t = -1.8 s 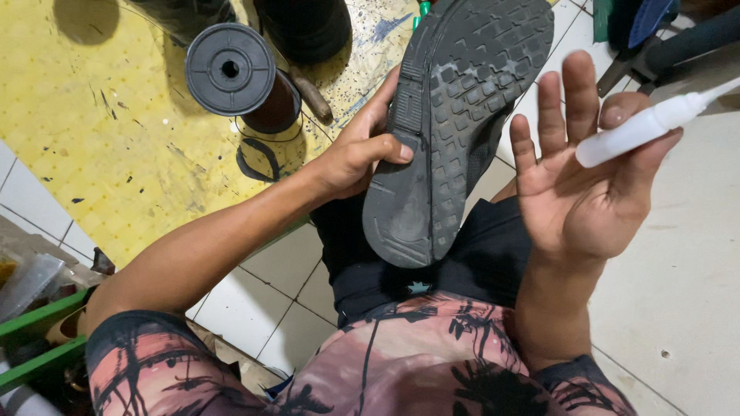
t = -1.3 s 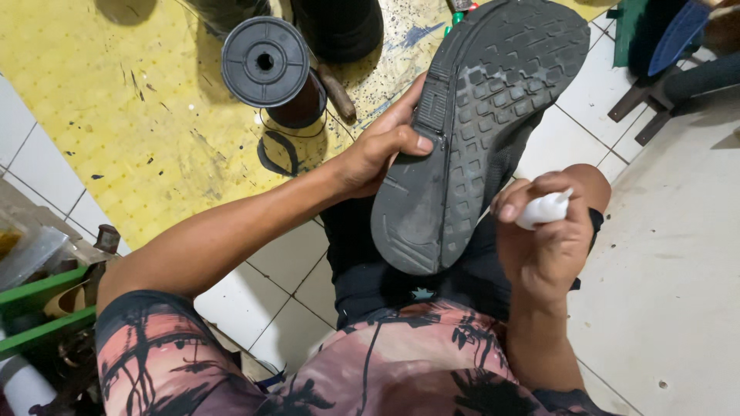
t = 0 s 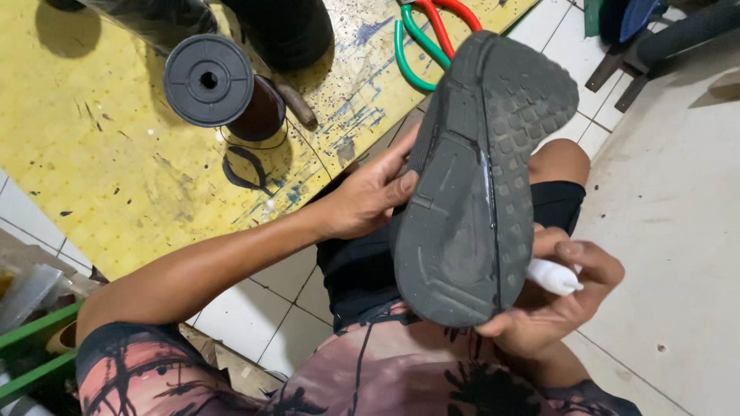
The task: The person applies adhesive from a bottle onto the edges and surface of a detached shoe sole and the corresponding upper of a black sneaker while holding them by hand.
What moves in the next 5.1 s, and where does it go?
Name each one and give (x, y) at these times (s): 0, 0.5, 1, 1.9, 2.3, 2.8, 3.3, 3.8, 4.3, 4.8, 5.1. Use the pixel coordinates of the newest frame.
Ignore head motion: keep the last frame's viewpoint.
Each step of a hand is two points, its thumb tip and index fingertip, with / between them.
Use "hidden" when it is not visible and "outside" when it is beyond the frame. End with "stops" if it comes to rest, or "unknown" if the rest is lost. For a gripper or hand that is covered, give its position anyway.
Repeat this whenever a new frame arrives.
black sneaker with grey mesh: (476, 179) (455, 214) (438, 193) (444, 203) (441, 208) (436, 210) (446, 217) (426, 237) (421, 242) (401, 236) (396, 209)
white glue bottle: (553, 276) (551, 252) (534, 241) (571, 157) (554, 185) (555, 191) (567, 233) (596, 245) (580, 232) (506, 246) (486, 240)
left hand: (414, 174)/(438, 116) (419, 165)/(453, 172) (417, 157)/(443, 174) (421, 164)/(425, 196) (423, 168)/(442, 195) (421, 167)/(439, 193) (438, 170)/(455, 178) (433, 191)/(473, 177) (424, 188)/(463, 188) (406, 182)/(427, 185) (400, 164)/(426, 172)
right hand: (480, 328)/(568, 253) (494, 260)/(557, 232) (485, 246)/(532, 223) (502, 181)/(563, 127) (471, 241)/(559, 154) (466, 215)/(542, 163) (510, 219)/(556, 214) (591, 255)/(580, 223) (496, 294)/(572, 218) (451, 294)/(508, 232) (443, 279)/(492, 208)

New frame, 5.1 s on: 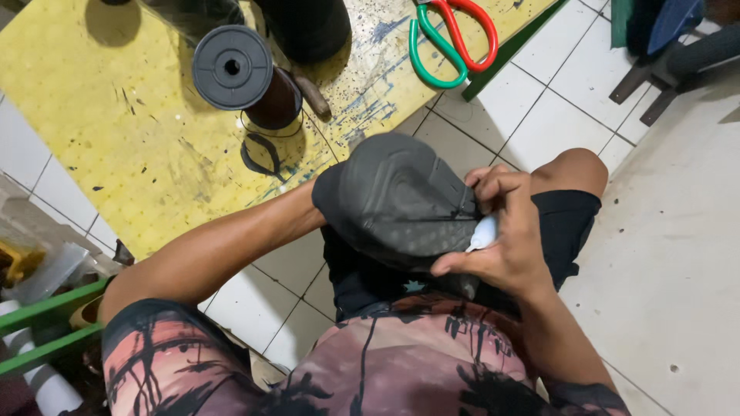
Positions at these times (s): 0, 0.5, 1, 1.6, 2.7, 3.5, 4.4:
black sneaker with grey mesh: (399, 202) (416, 194) (456, 153) (446, 166) (451, 175) (475, 208) (477, 172)
white glue bottle: (483, 233) (503, 227) (521, 210) (602, 181) (562, 204) (582, 264) (574, 280)
left hand: (407, 160)/(433, 170) (384, 116)/(457, 141) (429, 190)/(446, 162) (393, 140)/(433, 157) (425, 180)/(441, 145) (439, 229)/(455, 189) (427, 220)/(438, 213)
right hand: (439, 270)/(491, 203) (447, 252)/(479, 158) (492, 225)/(542, 185) (633, 169)/(624, 170) (505, 181)/(519, 158) (500, 249)/(539, 232) (507, 249)/(531, 245)

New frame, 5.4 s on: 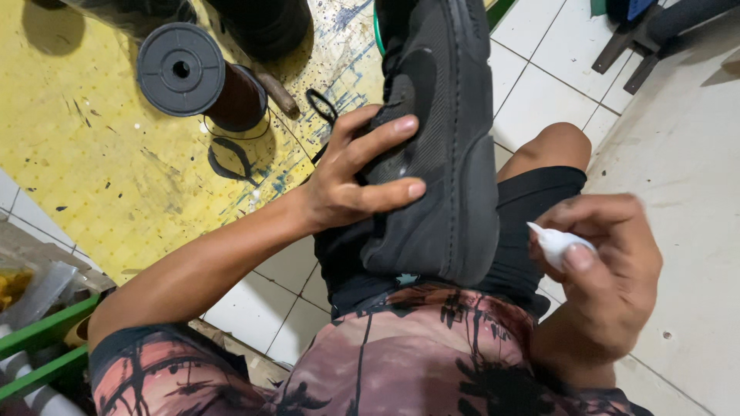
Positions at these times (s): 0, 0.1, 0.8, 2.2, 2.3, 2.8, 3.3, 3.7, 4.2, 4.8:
black sneaker with grey mesh: (437, 144) (430, 150) (442, 156) (448, 156) (446, 156) (446, 153) (442, 150) (442, 149) (437, 147) (435, 143)
white glue bottle: (563, 247) (576, 238) (609, 238) (605, 238) (603, 240) (603, 241) (598, 246) (599, 261) (594, 270) (589, 271)
left hand: (403, 199)/(415, 189) (402, 212)/(405, 211) (405, 222)/(407, 243) (411, 223)/(412, 241) (411, 223)/(411, 238) (413, 224)/(413, 238) (410, 218)/(413, 230) (411, 212)/(415, 227) (408, 207)/(411, 218) (403, 193)/(412, 209)
right hand: (573, 243)/(564, 220) (583, 255)/(590, 224) (588, 250)/(594, 213) (573, 244)/(594, 210) (571, 248)/(595, 212) (572, 246)/(597, 212) (564, 255)/(597, 219) (562, 266)/(592, 232) (561, 272)/(592, 237) (556, 273)/(587, 241)

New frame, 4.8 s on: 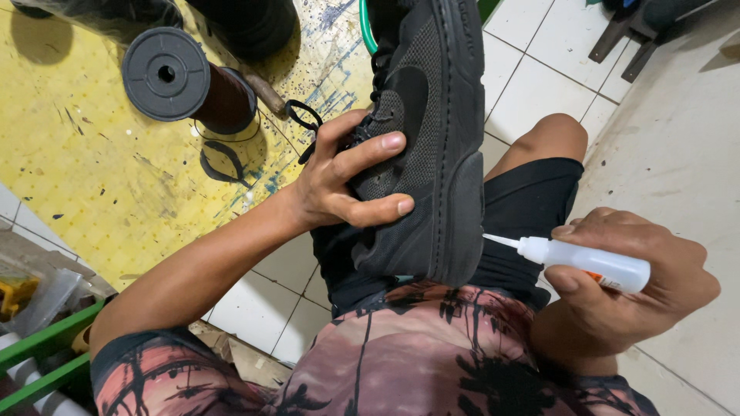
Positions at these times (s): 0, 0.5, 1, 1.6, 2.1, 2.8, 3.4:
black sneaker with grey mesh: (424, 139) (424, 139) (423, 135) (425, 147) (442, 211) (452, 174) (448, 164)
white glue bottle: (583, 262) (583, 261) (582, 261) (608, 276) (655, 289) (562, 222) (555, 226)
left hand: (395, 190)/(403, 206) (397, 197)/(404, 206) (396, 184)/(402, 199) (392, 194)/(399, 170) (420, 214)/(424, 165) (439, 223)/(424, 125) (436, 216)/(424, 125)
right hand: (549, 266)/(580, 233) (551, 263)/(580, 230) (549, 264)/(579, 231) (580, 290)/(592, 245) (661, 290)/(632, 269) (517, 215)/(526, 190) (501, 199)/(521, 176)

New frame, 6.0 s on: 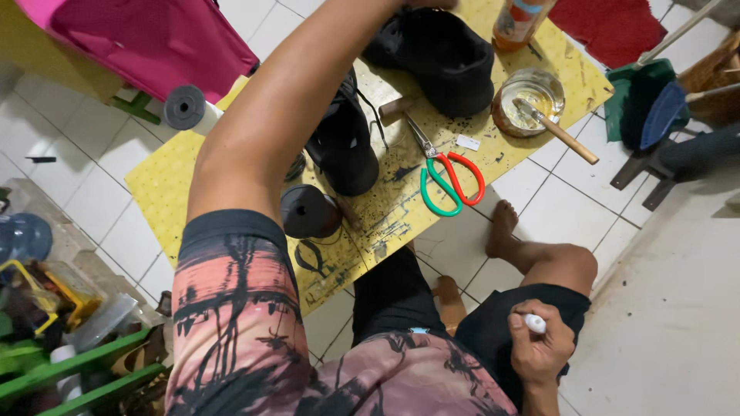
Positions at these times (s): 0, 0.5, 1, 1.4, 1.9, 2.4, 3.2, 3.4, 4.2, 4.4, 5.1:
white glue bottle: (534, 324) (554, 309) (553, 297) (613, 320) (569, 352) (590, 352) (573, 325) (570, 330) (655, 331) (653, 331) (668, 349)
black laced sneaker: (345, 136) (325, 85) (347, 120) (465, 166) (471, 180) (462, 212) (477, 242) (470, 259) (482, 276) (484, 278) (490, 280)
right hand: (517, 313)/(518, 313) (535, 300)/(537, 296) (529, 298)/(531, 291) (568, 353)/(578, 305) (509, 355)/(554, 346) (557, 346)/(571, 331) (505, 319)/(572, 282) (518, 343)/(577, 295) (648, 352)/(638, 300) (639, 346)/(636, 296) (611, 331)/(656, 312)

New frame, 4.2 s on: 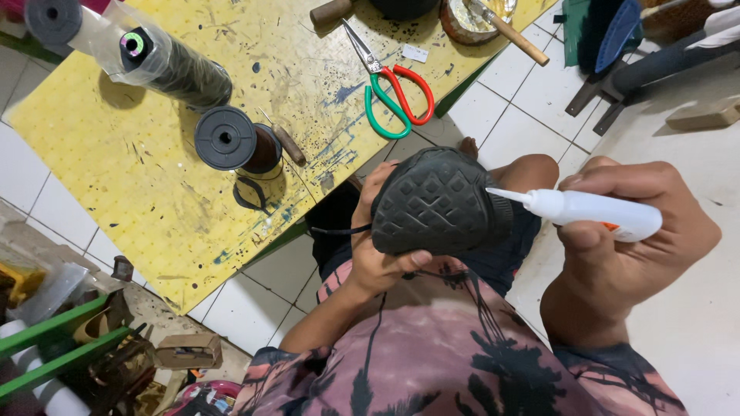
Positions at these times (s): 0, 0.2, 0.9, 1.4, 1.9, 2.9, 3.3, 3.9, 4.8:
white glue bottle: (592, 213) (589, 213) (604, 229) (599, 232) (606, 237) (563, 244) (553, 246) (526, 200) (516, 201)
black laced sneaker: (439, 202) (440, 204) (443, 208) (439, 208) (435, 205) (417, 196) (411, 190) (399, 175) (393, 171)
left hand: (426, 252)/(402, 181) (427, 256)/(404, 186) (428, 261)/(406, 187) (423, 261)/(400, 184) (421, 259)/(389, 169) (408, 245)/(407, 218) (402, 238)/(402, 212) (392, 221)/(379, 173) (389, 221)/(375, 170)
right hand: (582, 230)/(579, 188) (572, 226)/(577, 184) (550, 220)/(594, 195) (548, 223)/(586, 197) (559, 236)/(593, 201) (515, 247)/(550, 206) (500, 253)/(540, 211) (485, 220)/(515, 175) (474, 219)/(501, 175)

